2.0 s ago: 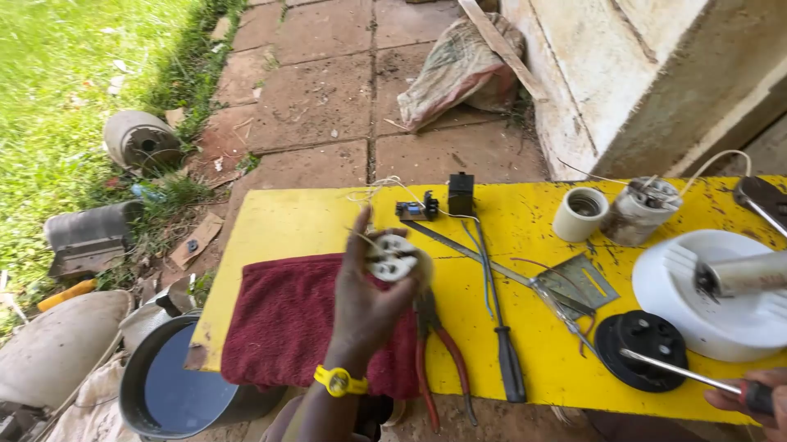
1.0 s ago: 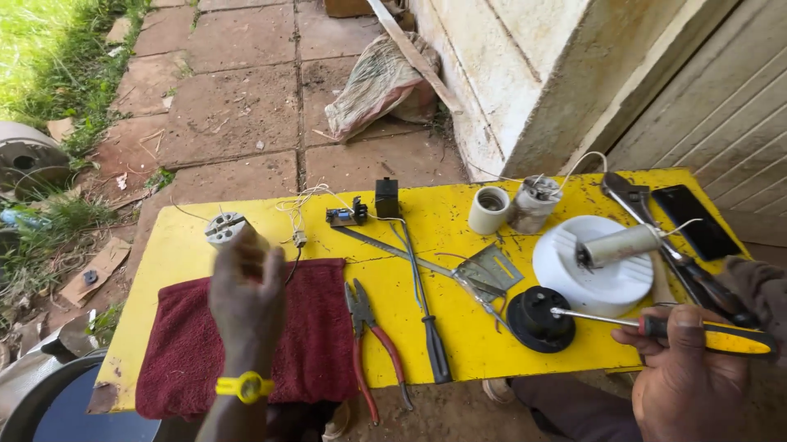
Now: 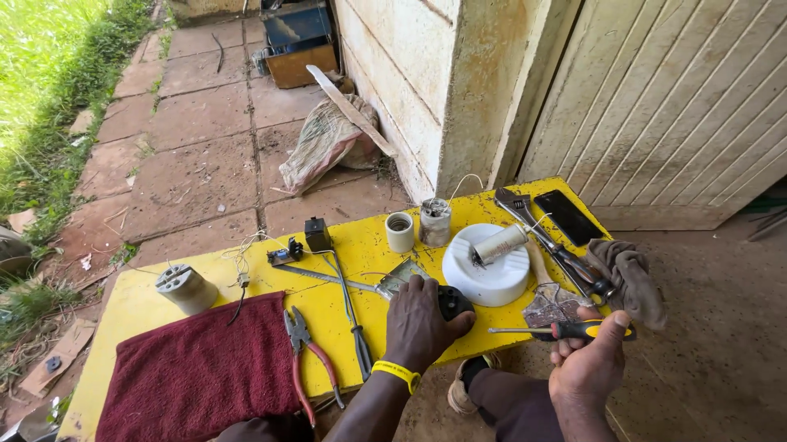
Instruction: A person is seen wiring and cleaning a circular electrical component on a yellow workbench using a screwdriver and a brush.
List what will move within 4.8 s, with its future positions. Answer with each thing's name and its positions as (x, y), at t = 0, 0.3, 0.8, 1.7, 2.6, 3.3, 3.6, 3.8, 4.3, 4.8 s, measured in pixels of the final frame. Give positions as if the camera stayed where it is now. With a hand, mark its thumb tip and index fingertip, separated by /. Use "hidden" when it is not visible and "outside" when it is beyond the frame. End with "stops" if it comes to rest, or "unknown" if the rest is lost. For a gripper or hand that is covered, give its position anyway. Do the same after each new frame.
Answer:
round black plastic socket base: (453, 303) (377, 333) (371, 339) (357, 310) (292, 297) (115, 318) (136, 309) (137, 310) stops
white ceramic lamp holder with long white wires: (434, 222) (434, 222) (434, 222) (434, 222) (434, 222) (434, 222) (434, 222) (434, 222) (434, 222) (434, 193)
screwdriver with yellow and black handle: (566, 330) (551, 310) (527, 309) (495, 278) (483, 290) (480, 295) (470, 291) (470, 291) (491, 287) (496, 283)
short white wire piece: (467, 176) (467, 176) (467, 176) (467, 176) (467, 176) (467, 176) (467, 176) (467, 176) (467, 176) (451, 253)
left hand: (471, 315)/(435, 296) (370, 318)/(375, 314) (317, 322)/(372, 323) (320, 296)/(353, 294) (300, 292)/(276, 275) (132, 314)/(82, 305) (146, 314)/(83, 302) (176, 301)/(135, 275) (437, 239)/(415, 186) (454, 206)/(426, 192)
right hand: (625, 317)/(579, 311) (588, 298)/(571, 308) (552, 293)/(543, 295) (512, 296)/(508, 286) (508, 292)/(488, 290) (504, 295)/(490, 291) (498, 296)/(484, 293) (497, 300)/(486, 296) (520, 301)/(509, 297) (525, 299)/(514, 293)

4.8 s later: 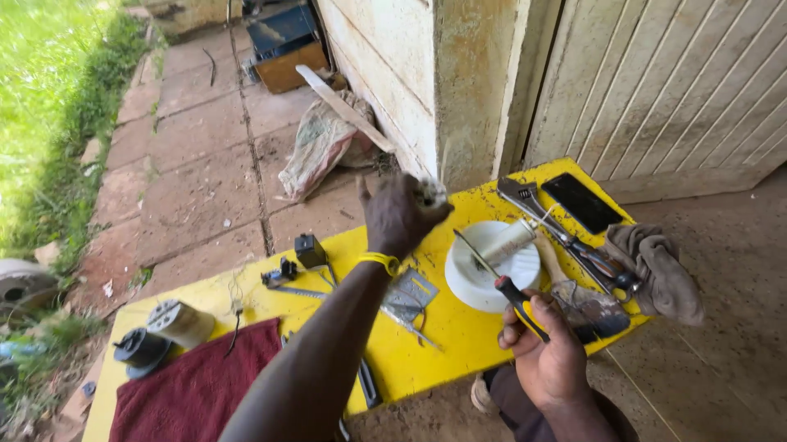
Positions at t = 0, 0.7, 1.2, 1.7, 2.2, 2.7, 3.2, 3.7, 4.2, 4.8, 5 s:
white ceramic lamp holder with long white wires: (429, 196) outside outside outside outside outside outside outside outside stops
screwdriver with yellow and black handle: (507, 289) (505, 403) outside (578, 260) (564, 245) (558, 238) (574, 238) (585, 244) (585, 249) (573, 258) (573, 261)
grey cylindrical capacitor: (504, 244) (504, 244) (504, 244) (509, 241) (511, 237) (507, 235) (521, 232) (529, 227) (528, 231) (519, 238) (517, 238)
short white wire piece: (449, 266) outside outside (428, 425) (411, 420) (415, 425) (414, 425) (415, 427) (413, 428) stops
left hand: (452, 209)/(421, 196) outside outside outside outside outside outside outside outside stops
right hand: (541, 304)/(528, 297) (558, 420)/(529, 399) (610, 402)/(575, 434) (527, 218)/(546, 238) (514, 214)/(535, 223) (518, 226)/(533, 212) (525, 212)/(559, 198) (535, 203)/(555, 213) (535, 208)/(555, 220) (525, 214)/(540, 230) (526, 216)/(542, 235)

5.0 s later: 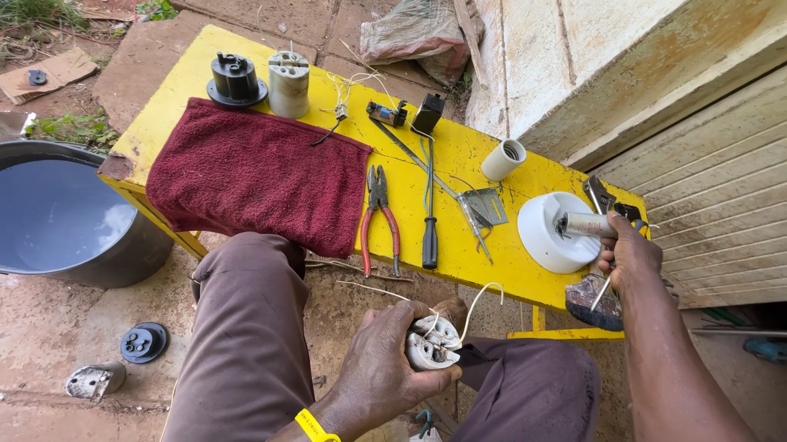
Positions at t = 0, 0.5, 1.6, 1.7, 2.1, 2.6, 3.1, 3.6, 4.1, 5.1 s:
white ceramic lamp holder with long white wires: (433, 343) (432, 341) (442, 374) (440, 371) (442, 370) (446, 370) (450, 373) (410, 372) (402, 373) (413, 372)
screwdriver with yellow and black handle: (615, 266) (611, 269) (533, 344) (531, 343) (531, 348) (534, 365) (534, 322) (495, 273) (482, 250) (482, 251)
short white wire piece: (478, 295) (477, 294) (503, 333) (498, 328) (491, 316) (461, 288) (459, 286) (467, 295) (460, 300) (469, 308)
left hand: (456, 374)/(432, 327) (456, 373)/(431, 323) (459, 403)/(447, 342) (458, 402)/(445, 340) (464, 409)/(442, 341) (451, 399)/(431, 335) (449, 404)/(433, 336) (412, 348)/(413, 328) (399, 335)/(408, 330) (387, 312)/(442, 362)
right hand: (609, 214)/(606, 235) (607, 216)/(606, 232) (582, 323)/(544, 329) (581, 322)/(542, 329) (576, 325)/(544, 333) (584, 352)/(558, 349) (574, 329)/(555, 327) (497, 293)/(510, 283) (496, 249)/(500, 255) (491, 263)/(500, 257)

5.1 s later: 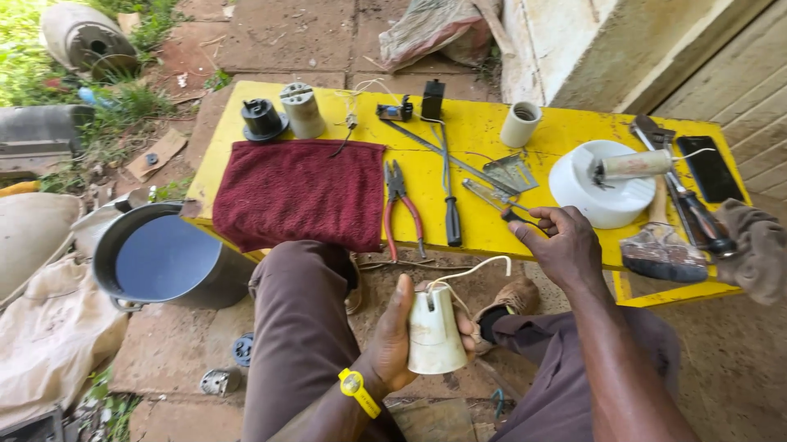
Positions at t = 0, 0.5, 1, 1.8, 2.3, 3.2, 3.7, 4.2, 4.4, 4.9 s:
white ceramic lamp holder with long white wires: (434, 330) (433, 333) (428, 328) (422, 332) (410, 331) (403, 323) (410, 320) (394, 333) (391, 329) (398, 318)
screwdriver with yellow and black handle: (509, 215) (547, 220) (544, 252) (482, 394) (467, 416) (434, 414) (433, 406) (409, 416) (403, 411) (413, 396)
short white wire piece: (480, 265) (486, 268) (477, 261) (475, 271) (481, 298) (467, 293) (453, 273) (442, 289) (437, 283) (451, 273)
left hand: (401, 280)/(463, 320) (404, 280)/(459, 311) (405, 282)/(451, 308) (405, 286)/(429, 290) (399, 292)/(424, 302) (400, 287)/(418, 302) (384, 281)/(410, 292) (378, 291)/(399, 304) (376, 288)/(394, 299) (391, 280)/(403, 295)
right hand: (518, 224)/(531, 217) (555, 235)/(561, 232) (553, 267)/(554, 263) (516, 414)/(481, 388) (499, 441)/(462, 405) outside/(445, 389) (463, 420)/(425, 395) (425, 427)/(400, 389) (417, 424)/(397, 382) (415, 409)/(413, 364)

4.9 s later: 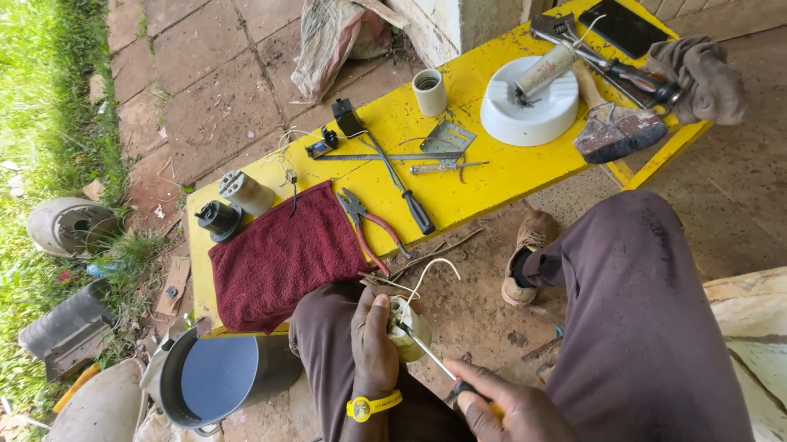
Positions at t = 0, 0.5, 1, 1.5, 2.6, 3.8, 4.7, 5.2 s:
white ceramic lamp holder with long white wires: (407, 327) (400, 324) (397, 323) (391, 324) (394, 330) (394, 334) (417, 334) (428, 337)
screwdriver with yellow and black handle: (459, 384) (464, 363) (462, 358) (484, 350) (491, 341) (495, 342) (522, 329) (538, 320)
short white wire piece: (432, 262) (403, 253) (403, 250) (418, 257) (458, 334) (457, 353) (485, 349) (513, 328)
left hand: (383, 298)/(402, 304) (339, 302)/(386, 295) (339, 307)/(385, 292) (347, 325)/(388, 298) (361, 332)/(392, 299) (364, 341)/(398, 307) (386, 331)/(421, 307) (398, 331)/(433, 309)
right hand: (465, 396)/(447, 356) (488, 390)/(478, 351) (486, 386)/(492, 349) (535, 359)/(515, 342) (515, 367)/(509, 338) (508, 366)/(509, 334) (511, 354)/(495, 342) (523, 345)/(516, 342)

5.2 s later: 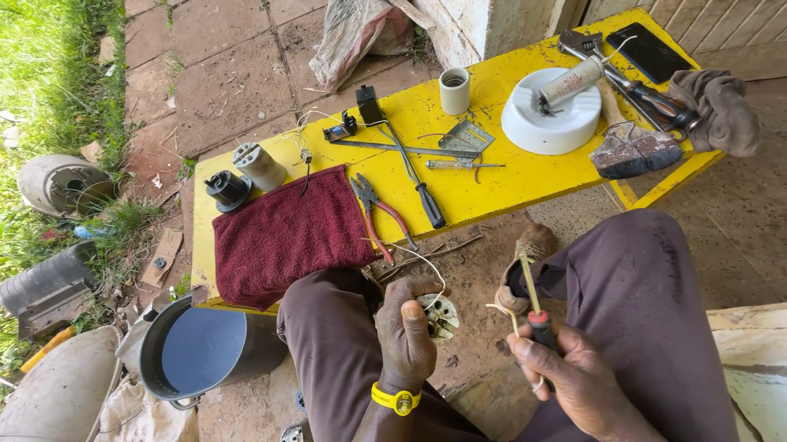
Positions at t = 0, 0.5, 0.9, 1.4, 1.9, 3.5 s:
white ceramic lamp holder with long white wires: (438, 318) (439, 316) (440, 323) (453, 326) (446, 301) (477, 372)
screwdriver with yellow and black handle: (539, 320) (487, 186) (493, 264) (500, 309) hidden (537, 284)
short white wire piece: (514, 325) (464, 181) (442, 197) stops
left hand: (411, 306)/(443, 294) (410, 298)/(448, 294) (396, 299)/(453, 300) (452, 310)/(442, 275) (461, 304)/(425, 274) (475, 415)/(501, 342)
right hand: (522, 343)/(514, 340) (470, 199)/(477, 212) (483, 273)/(475, 275) (485, 323)/(474, 304) (631, 367)/(651, 317) (505, 309)/(525, 303)

